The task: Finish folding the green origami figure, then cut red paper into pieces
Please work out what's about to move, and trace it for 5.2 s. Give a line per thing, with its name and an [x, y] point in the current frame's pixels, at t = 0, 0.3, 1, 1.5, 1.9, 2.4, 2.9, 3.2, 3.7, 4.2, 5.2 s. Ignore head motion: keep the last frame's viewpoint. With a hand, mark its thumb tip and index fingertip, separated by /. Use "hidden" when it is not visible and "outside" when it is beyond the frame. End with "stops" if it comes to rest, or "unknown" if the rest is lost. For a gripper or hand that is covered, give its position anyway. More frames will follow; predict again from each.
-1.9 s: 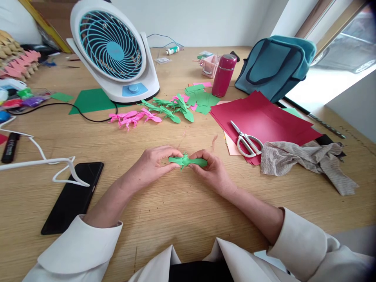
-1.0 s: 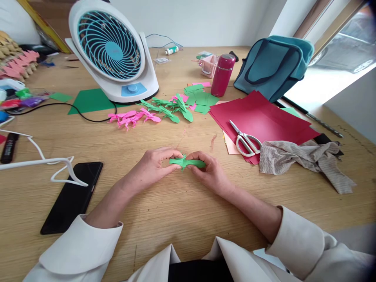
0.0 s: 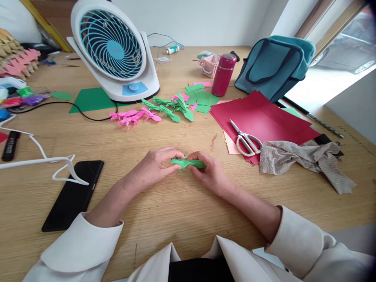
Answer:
right hand: [191, 167]/[187, 163] [191, 167]/[187, 163] [191, 167]/[188, 164] [191, 167]/[189, 164] [191, 166]/[190, 163] [191, 164]/[191, 161] [191, 162]/[193, 158] [192, 158]/[195, 160] [192, 159]/[193, 161] [192, 160]/[192, 161] [190, 165]/[190, 160]

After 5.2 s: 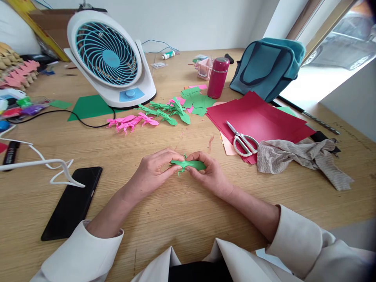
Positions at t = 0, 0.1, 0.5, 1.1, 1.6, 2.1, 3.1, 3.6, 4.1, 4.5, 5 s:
green origami figure: [187, 164] [188, 164] [188, 165] [188, 163] [188, 163] [186, 164] [186, 166] [185, 165] [177, 145] [164, 127] [185, 118]
left hand: [180, 167]/[185, 163] [180, 167]/[185, 163] [181, 167]/[186, 163] [181, 165]/[185, 162] [181, 166]/[185, 161] [180, 165]/[183, 159] [160, 161]/[163, 153] [156, 160]/[158, 155] [151, 157]/[152, 154] [151, 158]/[154, 156] [152, 159]/[155, 157]
right hand: [187, 168]/[187, 163] [187, 168]/[188, 164] [188, 168]/[188, 164] [187, 166]/[187, 161] [187, 166]/[187, 162] [192, 159]/[189, 157] [188, 170]/[186, 163] [188, 169]/[187, 165] [178, 149]/[179, 146] [164, 128]/[168, 126] [184, 121]/[188, 119]

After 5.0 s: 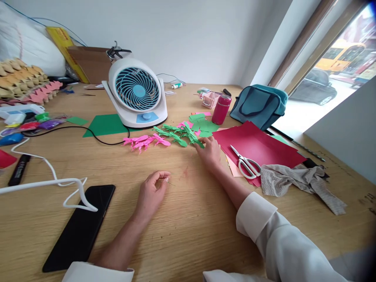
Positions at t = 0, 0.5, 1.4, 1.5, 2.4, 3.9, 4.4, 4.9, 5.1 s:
green origami figure: [196, 141] [203, 133] [201, 132] [203, 133] [160, 147] [155, 149] stops
left hand: [167, 178]/[169, 176] [168, 179]/[170, 177] [169, 181]/[172, 178] [169, 181]/[172, 178] [151, 169]/[156, 166] [150, 169]/[155, 166] [160, 177]/[165, 175] [189, 188]/[195, 189] [191, 188]/[196, 189]
right hand: [195, 143]/[198, 142] [201, 134]/[204, 134] [200, 135]/[204, 135] [201, 134]/[204, 134] [159, 151]/[163, 148] [176, 140]/[172, 143] unknown

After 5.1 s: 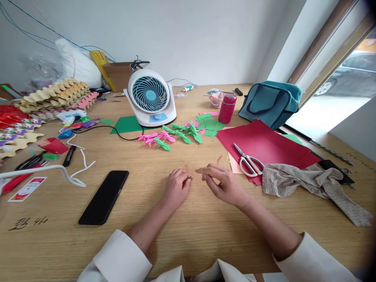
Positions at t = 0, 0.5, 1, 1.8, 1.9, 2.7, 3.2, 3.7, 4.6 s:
white-handled scissors: [247, 161] [247, 161] [247, 159] [265, 153] [269, 151] [274, 146] [267, 143] [267, 144] [254, 148]
left hand: [190, 179]/[194, 180] [192, 182]/[196, 184] [191, 181]/[195, 183] [189, 178]/[193, 180] [189, 178]/[193, 180] [218, 159]/[222, 160] [228, 138]/[219, 133] [230, 141]/[223, 133] unknown
right hand: [207, 177]/[195, 174] [217, 168]/[211, 166] [246, 158]/[250, 154] [265, 155]/[270, 157] [270, 154]/[276, 154] [272, 147]/[272, 146] [266, 147]/[265, 147] [266, 146]/[265, 146] [255, 151]/[256, 148]

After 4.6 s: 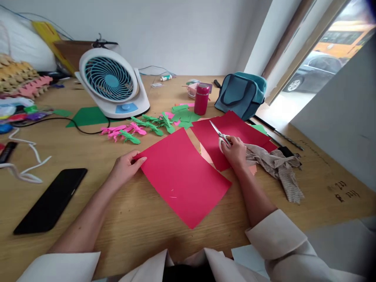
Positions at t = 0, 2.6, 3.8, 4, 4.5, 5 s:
white-handled scissors: [223, 139] hidden [205, 143] stops
red paper sheet: hidden [205, 145] [153, 135] [159, 146] [157, 155] [153, 160]
right hand: [222, 141]/[224, 138] [229, 142]/[228, 141] [192, 159]/[191, 156] [191, 159]/[188, 158] [187, 171]/[187, 172] [187, 169]/[190, 175]

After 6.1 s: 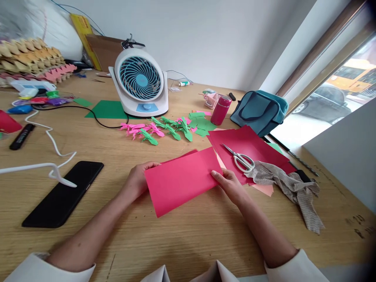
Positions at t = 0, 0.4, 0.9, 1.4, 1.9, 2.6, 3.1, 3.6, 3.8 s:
red paper sheet: [183, 179] [184, 179] [186, 177] [186, 169] [180, 158] [165, 141] [176, 184] [175, 187] [176, 189]
left hand: [162, 170]/[165, 169] [164, 170]/[166, 169] [164, 168]/[165, 169] [157, 167]/[158, 167] [139, 154]/[139, 150] [133, 154]/[125, 144] [153, 164]/[148, 157] [154, 167]/[149, 163] [154, 167]/[148, 163]
right hand: [212, 172]/[206, 174] [209, 172]/[212, 184] [212, 171]/[206, 173] [208, 183]/[207, 181] [206, 179]/[202, 177] [211, 175]/[214, 179] [213, 178]/[207, 179] [207, 188]/[201, 184] [211, 194]/[197, 190]

